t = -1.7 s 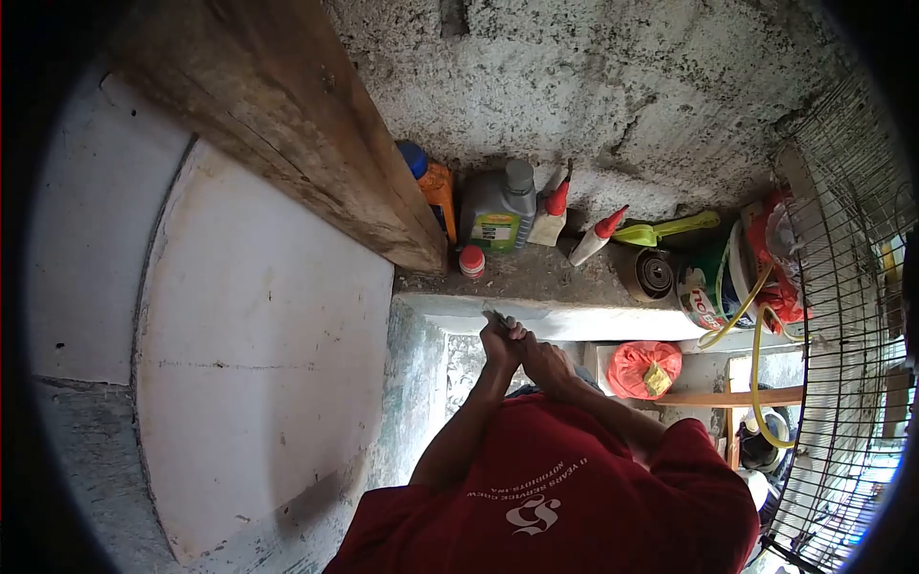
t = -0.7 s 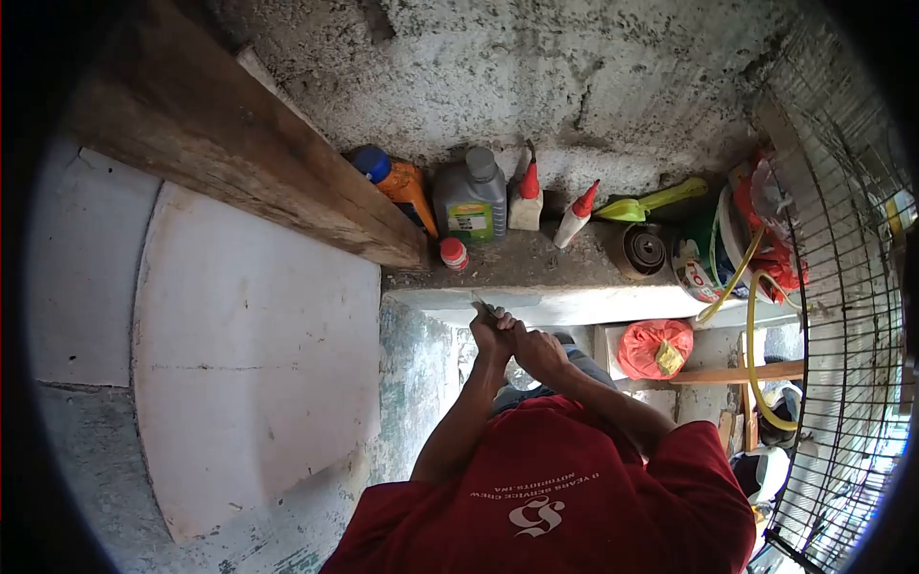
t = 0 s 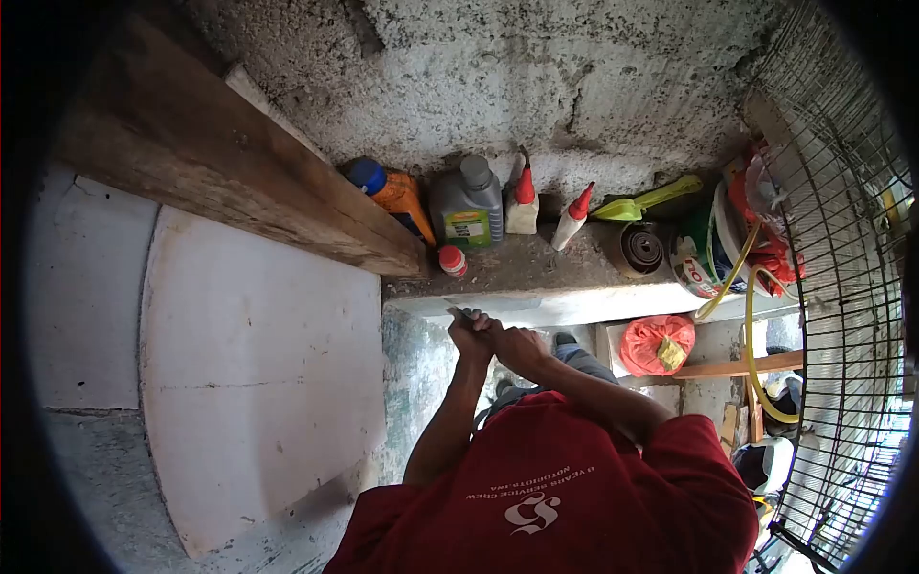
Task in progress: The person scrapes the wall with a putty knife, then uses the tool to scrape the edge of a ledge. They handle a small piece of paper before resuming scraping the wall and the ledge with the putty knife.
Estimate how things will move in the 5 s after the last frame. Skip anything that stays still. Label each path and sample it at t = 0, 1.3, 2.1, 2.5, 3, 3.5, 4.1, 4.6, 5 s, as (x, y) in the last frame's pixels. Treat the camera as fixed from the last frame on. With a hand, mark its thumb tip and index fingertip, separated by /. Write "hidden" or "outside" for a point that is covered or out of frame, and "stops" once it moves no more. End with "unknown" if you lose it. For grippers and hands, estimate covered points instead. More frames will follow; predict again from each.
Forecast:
metal putty knife: (465, 320) (488, 321) (465, 321) (479, 319) (471, 320) stops
right hand: (502, 342)/(505, 331) (511, 346)/(516, 338) (501, 344)/(503, 336) (503, 345)/(510, 340) (498, 350)/(506, 345) (501, 345)/(508, 343) (491, 347)/(499, 347) stops

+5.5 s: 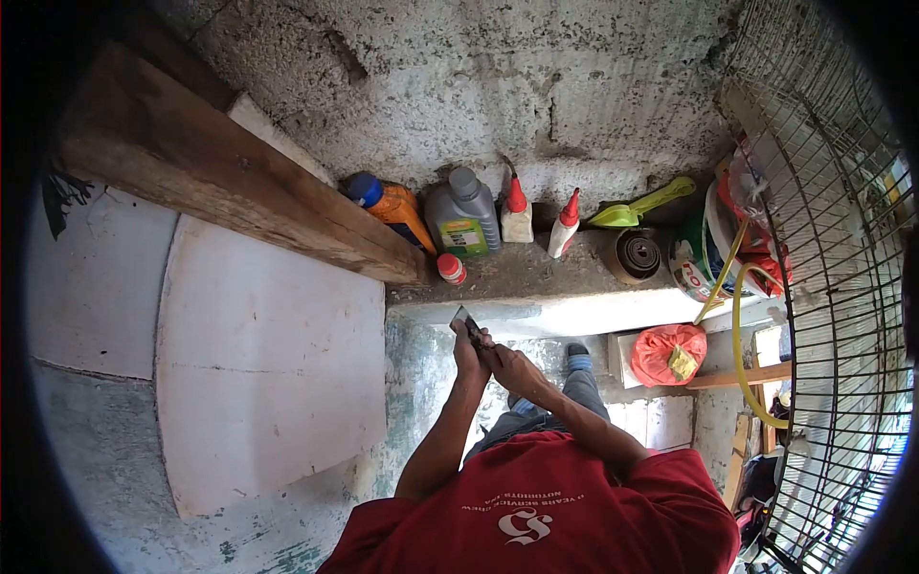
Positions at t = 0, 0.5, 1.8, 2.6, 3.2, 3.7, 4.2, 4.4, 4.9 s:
metal putty knife: (470, 327) (472, 332) (482, 324) (465, 324) (500, 310) (502, 316) (497, 312) (465, 313) (471, 313)
left hand: (455, 322)/(475, 326) (459, 327)/(479, 329) (468, 320)/(496, 321) (448, 314)/(469, 321) (488, 307)/(510, 306) (486, 314)/(507, 315) (474, 311)/(500, 316) (454, 313)/(479, 316) (455, 314)/(479, 317)
right hand: (490, 354)/(495, 357) (500, 364)/(504, 360) (515, 359)/(523, 361) (489, 352)/(496, 351) (534, 338)/(540, 339) (536, 351)/(534, 347) (530, 343)/(523, 330) (505, 345)/(501, 332) (496, 342)/(504, 335)

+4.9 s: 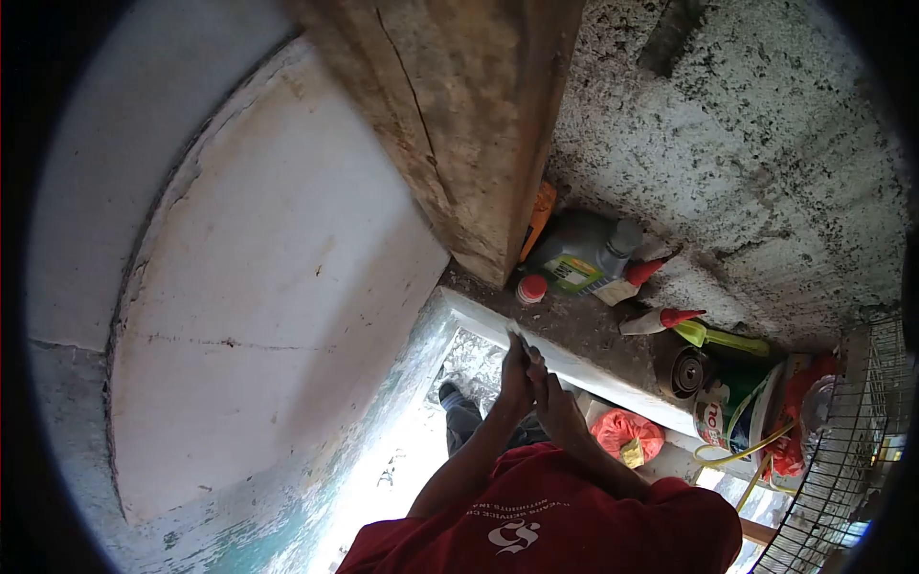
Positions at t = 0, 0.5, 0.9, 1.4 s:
right hand: (532, 385)/(540, 380) (527, 380)/(531, 379) (536, 393)/(537, 392) (543, 381)/(533, 400)

